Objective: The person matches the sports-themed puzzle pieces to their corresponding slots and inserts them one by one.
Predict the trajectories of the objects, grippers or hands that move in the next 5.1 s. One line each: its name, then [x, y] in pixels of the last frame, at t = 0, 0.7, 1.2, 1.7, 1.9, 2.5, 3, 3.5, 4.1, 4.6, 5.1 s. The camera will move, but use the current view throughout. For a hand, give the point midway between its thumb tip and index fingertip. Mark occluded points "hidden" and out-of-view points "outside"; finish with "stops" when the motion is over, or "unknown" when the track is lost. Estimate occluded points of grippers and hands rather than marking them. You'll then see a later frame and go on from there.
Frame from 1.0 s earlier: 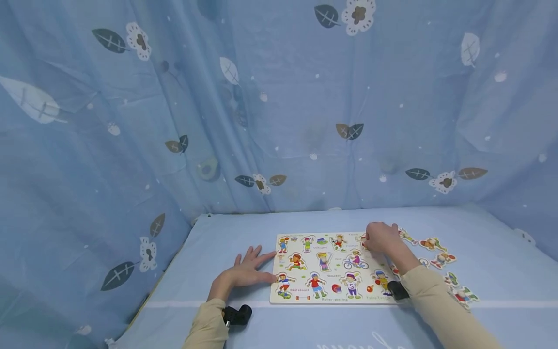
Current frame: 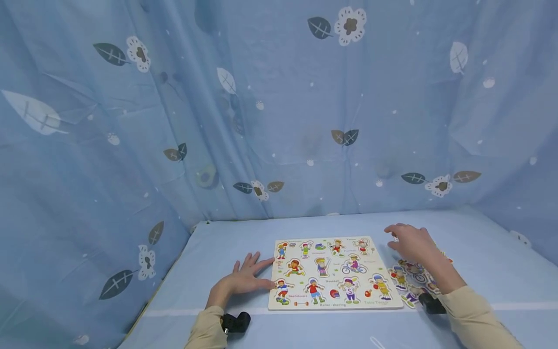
running child puzzle piece: [428, 247] [428, 247] [428, 248] [430, 246] [429, 239] [422, 236] [406, 238] [392, 242] [361, 246] [329, 245] [302, 258]
right hand: [387, 242] [425, 245] [430, 248] [432, 245] [431, 242] [422, 240] [404, 241] [388, 244] [356, 249] [325, 246] [298, 258]

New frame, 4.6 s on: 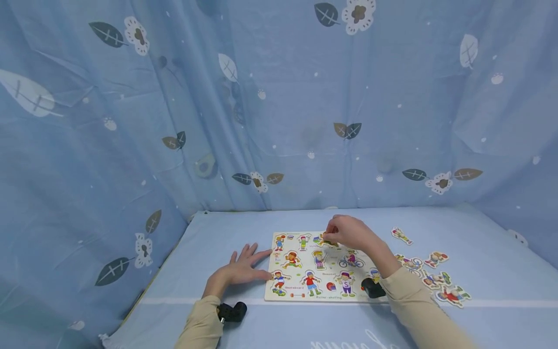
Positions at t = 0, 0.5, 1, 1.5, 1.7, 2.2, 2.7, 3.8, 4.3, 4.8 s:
running child puzzle piece: [328, 239] [300, 251] [293, 258] stops
right hand: [323, 240] [296, 251] [293, 264] [292, 264] [289, 261] [288, 260] [286, 262] [376, 216] [395, 226] [402, 239]

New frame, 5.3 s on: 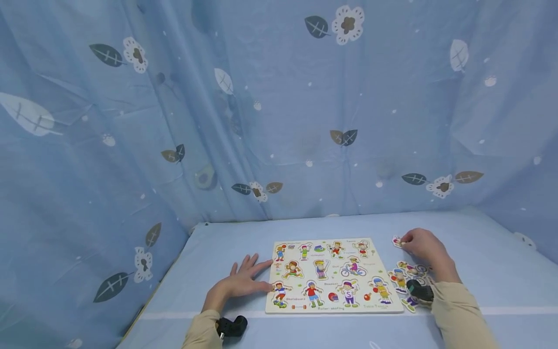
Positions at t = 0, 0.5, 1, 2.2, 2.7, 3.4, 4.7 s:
slim puzzle piece of child in green: [401, 242] [401, 243] [399, 238] [357, 228] [326, 230] [307, 249] [305, 250]
right hand: [404, 248] [402, 247] [397, 242] [352, 231] [320, 232] [305, 252] [299, 249]

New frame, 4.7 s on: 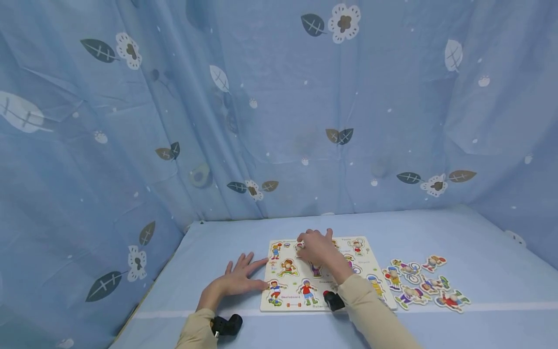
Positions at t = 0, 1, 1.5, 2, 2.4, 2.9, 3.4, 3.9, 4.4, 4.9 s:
basketball player puzzle piece: [433, 263] [433, 263] [433, 263] [433, 263] [433, 263] [433, 265] [432, 264] [432, 263] [431, 256] [423, 250]
right hand: [294, 248] [335, 246] [380, 242] [415, 240] [430, 257] [433, 263] [432, 266] [432, 264] [432, 259] [422, 254]

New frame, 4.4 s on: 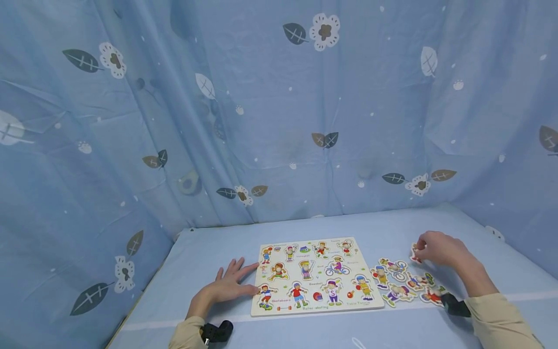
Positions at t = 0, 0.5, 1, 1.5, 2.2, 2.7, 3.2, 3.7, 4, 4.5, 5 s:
basketball player puzzle piece: [416, 253] [408, 247] [386, 250] [374, 253] [342, 261] [310, 253] [290, 247] [265, 253] stops
right hand: [418, 256] [407, 252] [386, 257] [374, 261] [343, 270] [309, 261] [286, 249] [267, 256] [264, 259] stops

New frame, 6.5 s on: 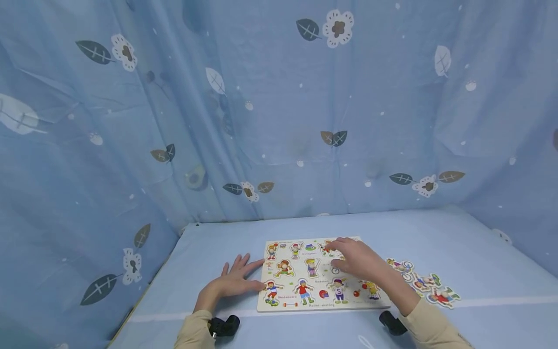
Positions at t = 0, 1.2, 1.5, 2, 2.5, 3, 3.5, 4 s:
table tennis player puzzle piece: [387, 275] [387, 275] [387, 276] [387, 274] [384, 270] [377, 274] [372, 284] [370, 286]
right hand: [325, 258] [380, 270] [385, 275] [386, 272] [382, 269] [376, 273] [370, 281] [369, 285]

